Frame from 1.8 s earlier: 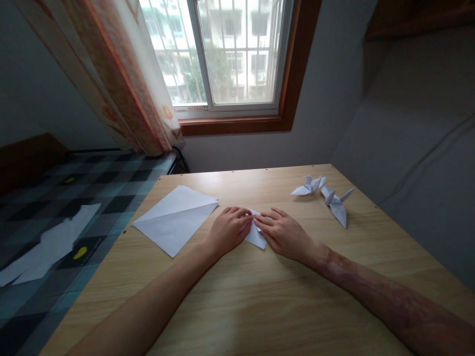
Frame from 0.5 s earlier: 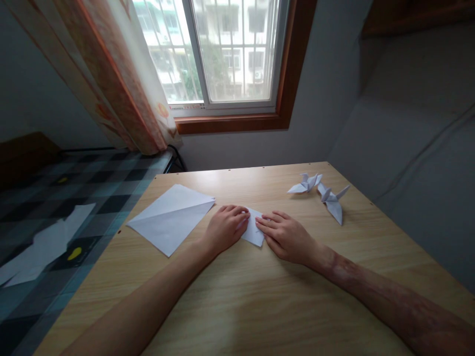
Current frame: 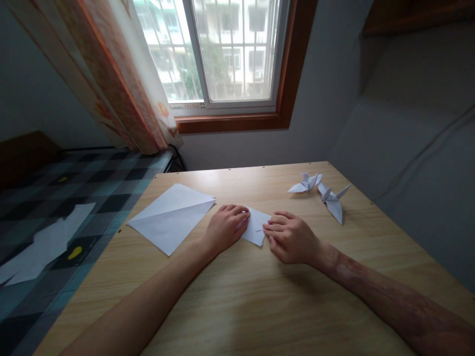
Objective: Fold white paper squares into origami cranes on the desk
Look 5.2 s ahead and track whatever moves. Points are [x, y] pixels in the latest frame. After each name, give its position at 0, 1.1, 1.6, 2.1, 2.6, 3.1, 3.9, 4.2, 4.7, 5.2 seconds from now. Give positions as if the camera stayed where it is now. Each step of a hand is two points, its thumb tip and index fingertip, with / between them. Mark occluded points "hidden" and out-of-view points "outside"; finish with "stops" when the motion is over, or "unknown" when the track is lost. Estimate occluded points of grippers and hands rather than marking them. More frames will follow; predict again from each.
left hand: [247, 220]/[252, 218] [245, 224]/[250, 226] [246, 223]/[253, 216] [252, 243]/[258, 222] [258, 238]/[256, 225] [256, 234]/[254, 228] [253, 230]/[252, 234] [252, 227]/[252, 231] [250, 225]/[250, 228] [249, 224]/[250, 229]
right hand: [270, 240]/[260, 238] [267, 234]/[260, 234] [266, 232]/[262, 222] [266, 238]/[262, 222] [262, 242]/[261, 228] [261, 243]/[263, 231] [268, 230]/[267, 233] [269, 225]/[271, 231] stops

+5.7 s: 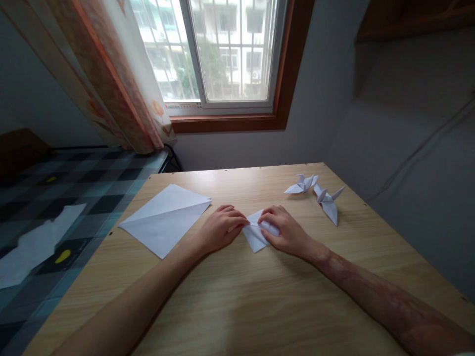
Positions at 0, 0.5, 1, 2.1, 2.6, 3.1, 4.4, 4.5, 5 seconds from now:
left hand: [244, 225]/[250, 226] [250, 227]/[250, 227] [251, 230]/[257, 225] [252, 237]/[257, 229] [251, 236]/[258, 231] [247, 236]/[257, 236] [252, 237]/[256, 234] stops

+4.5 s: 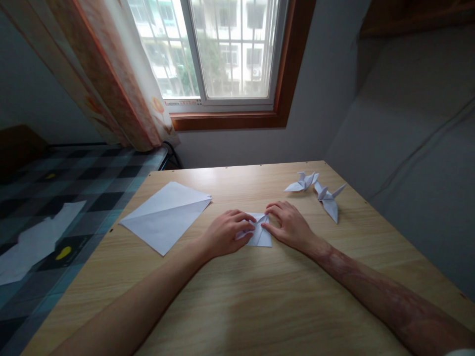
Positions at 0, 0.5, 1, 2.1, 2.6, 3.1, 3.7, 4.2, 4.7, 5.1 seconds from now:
left hand: [252, 234]/[256, 231] [251, 232]/[256, 228] [250, 230]/[254, 221] [255, 237]/[254, 224] [256, 240]/[254, 219] [255, 238]/[255, 217] [245, 234]/[263, 229] [255, 235]/[254, 228] [254, 234]/[255, 224] [254, 235]/[256, 217]
right hand: [264, 224]/[265, 216] [264, 223]/[267, 217] [265, 222]/[268, 219] [263, 234]/[270, 242] [265, 228]/[265, 228] [263, 235]/[264, 218] [264, 226]/[267, 210] [265, 221]/[270, 210] [263, 220]/[271, 218] [267, 221]/[256, 214]

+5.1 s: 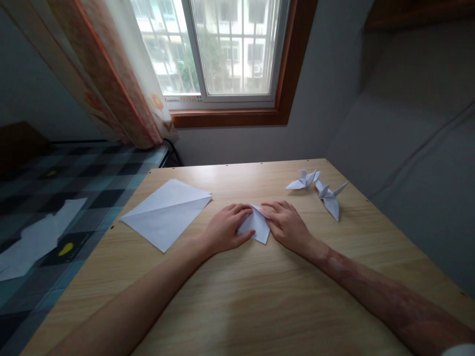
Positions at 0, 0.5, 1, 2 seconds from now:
left hand: [254, 232]/[256, 215] [251, 225]/[253, 205] [250, 220]/[252, 205] [250, 219]/[253, 205]
right hand: [267, 219]/[257, 212] [264, 224]/[251, 214] [262, 226]/[250, 213] [260, 230]/[248, 218]

